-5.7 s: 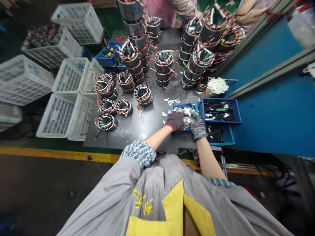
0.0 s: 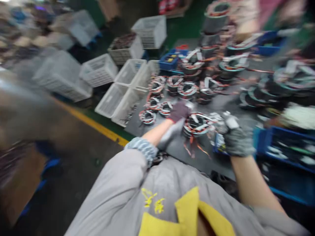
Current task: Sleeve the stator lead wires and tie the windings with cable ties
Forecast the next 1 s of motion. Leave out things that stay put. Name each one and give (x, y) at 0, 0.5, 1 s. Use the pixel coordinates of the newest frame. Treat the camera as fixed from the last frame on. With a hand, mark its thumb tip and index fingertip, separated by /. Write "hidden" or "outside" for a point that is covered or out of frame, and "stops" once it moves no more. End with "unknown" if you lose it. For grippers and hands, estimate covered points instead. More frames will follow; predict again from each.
left hand: (195, 106)/(196, 111) (192, 106)/(193, 105) (195, 118)/(190, 116)

